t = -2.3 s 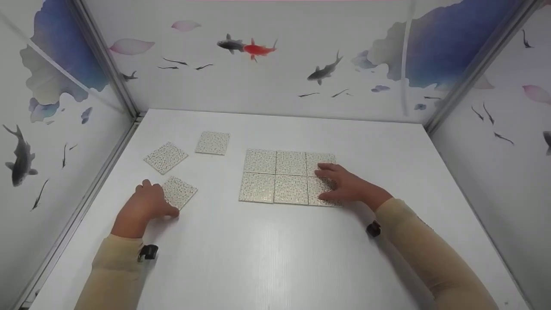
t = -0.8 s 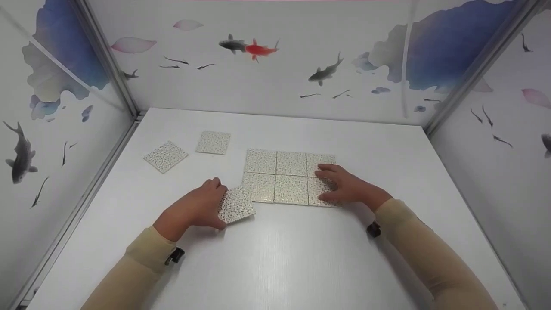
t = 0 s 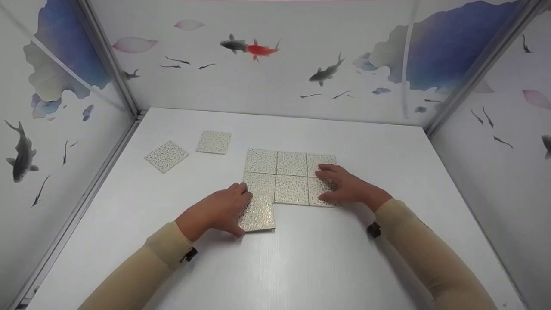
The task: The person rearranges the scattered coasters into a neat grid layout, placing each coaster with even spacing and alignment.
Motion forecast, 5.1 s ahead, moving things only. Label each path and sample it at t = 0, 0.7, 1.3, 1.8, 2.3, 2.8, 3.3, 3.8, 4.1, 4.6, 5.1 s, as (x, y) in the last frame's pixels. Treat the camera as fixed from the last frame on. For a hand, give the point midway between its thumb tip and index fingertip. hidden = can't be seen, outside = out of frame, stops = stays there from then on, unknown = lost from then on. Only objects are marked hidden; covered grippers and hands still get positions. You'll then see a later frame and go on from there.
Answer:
left hand: (251, 217) (253, 217) (252, 220) (253, 220) (252, 220) (251, 220) (251, 219) (252, 218) (245, 200) (199, 162) (173, 157)

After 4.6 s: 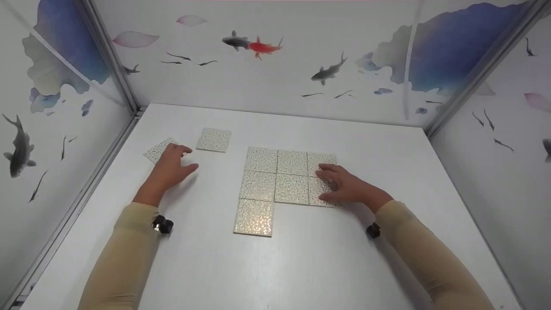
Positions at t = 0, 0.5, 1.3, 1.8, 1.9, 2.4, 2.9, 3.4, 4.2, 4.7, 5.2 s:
square gold-speckled coaster: (162, 151) (162, 151) (168, 153) (171, 156) (172, 156) (181, 157) (204, 157) (225, 159) (258, 176) (275, 190) (285, 198)
left hand: (200, 159) (173, 154) (170, 159) (170, 161) (171, 162) (182, 162) (202, 160) (225, 163) (258, 180) (275, 194) (283, 201)

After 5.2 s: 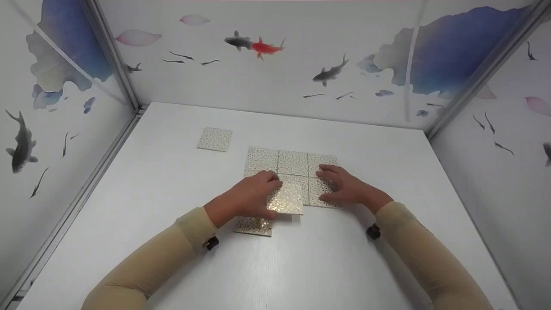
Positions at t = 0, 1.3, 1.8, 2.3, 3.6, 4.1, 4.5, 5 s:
square gold-speckled coaster: (285, 197) (292, 217) stops
left hand: (283, 201) (291, 220) (290, 223) (289, 224) (289, 224) (290, 223) (287, 204) (235, 151)

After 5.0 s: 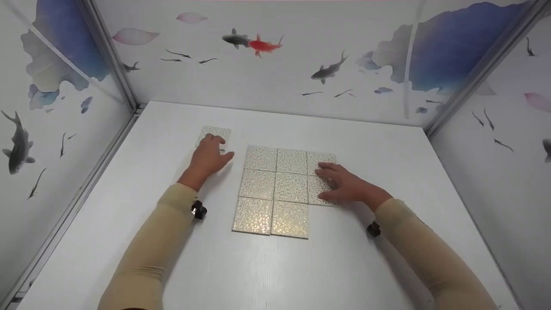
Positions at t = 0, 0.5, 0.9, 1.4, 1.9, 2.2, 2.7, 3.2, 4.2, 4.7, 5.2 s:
square gold-speckled coaster: (214, 137) (214, 137) (214, 137) (214, 138) (216, 138) (217, 138) (223, 138) (239, 144) (274, 164) (289, 176) (305, 190)
left hand: (234, 149) (216, 144) (218, 146) (219, 145) (219, 147) (220, 147) (226, 149) (239, 151) (272, 169) (286, 179) (300, 194)

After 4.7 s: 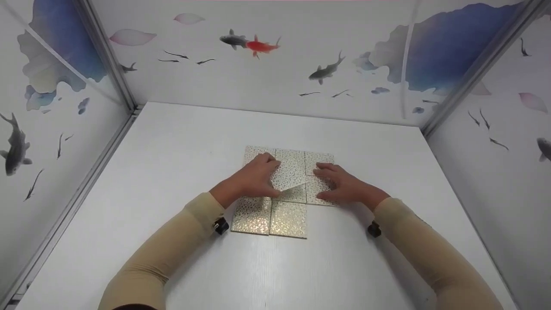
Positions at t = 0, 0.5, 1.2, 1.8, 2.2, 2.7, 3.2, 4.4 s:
square gold-speckled coaster: (288, 176) (303, 190) (315, 209) (325, 221) stops
left hand: (284, 179) (298, 194) (310, 216) (319, 224) (321, 225) (320, 228) (320, 225) (317, 229)

